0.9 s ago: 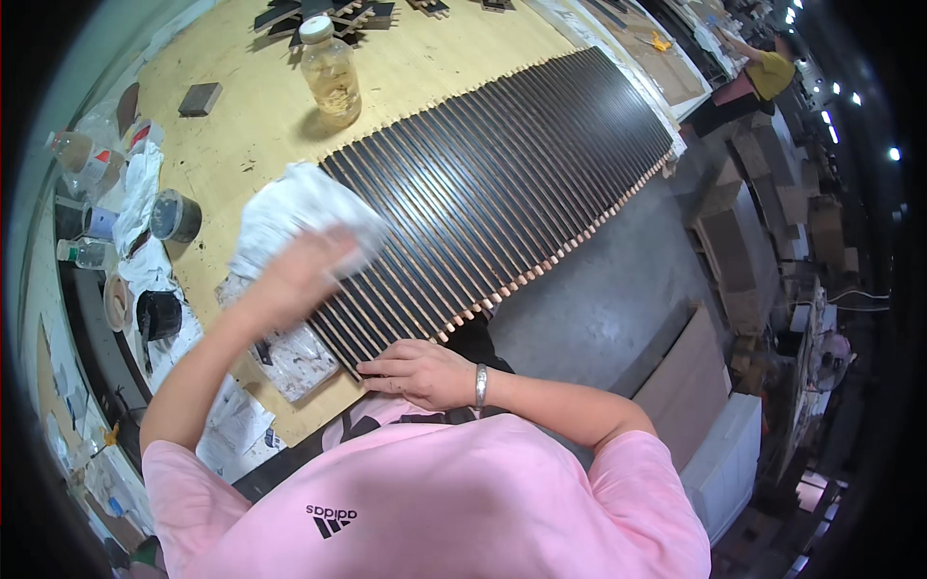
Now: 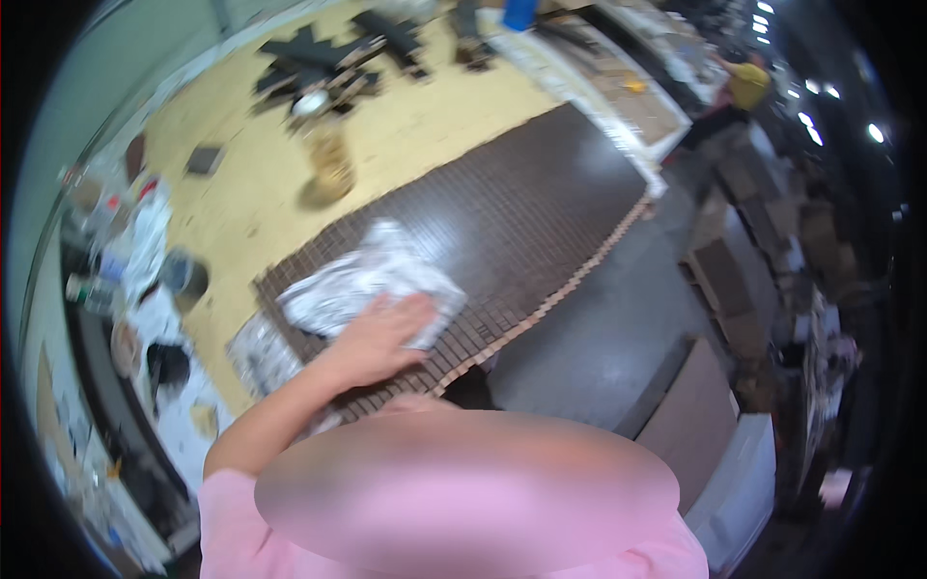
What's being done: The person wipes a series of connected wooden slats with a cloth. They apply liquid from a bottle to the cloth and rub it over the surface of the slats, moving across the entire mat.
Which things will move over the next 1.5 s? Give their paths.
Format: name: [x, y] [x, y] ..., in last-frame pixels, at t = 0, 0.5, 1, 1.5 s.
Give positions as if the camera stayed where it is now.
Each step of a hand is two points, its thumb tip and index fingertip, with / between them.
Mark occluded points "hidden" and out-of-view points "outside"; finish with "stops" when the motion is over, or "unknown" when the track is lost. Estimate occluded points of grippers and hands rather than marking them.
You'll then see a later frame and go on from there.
stained white cloth: [371, 289] [383, 298] [334, 256] [272, 260]
left hand: [412, 352]/[426, 306] [410, 354]/[432, 310] [370, 305]/[379, 257] [296, 266]/[307, 236]

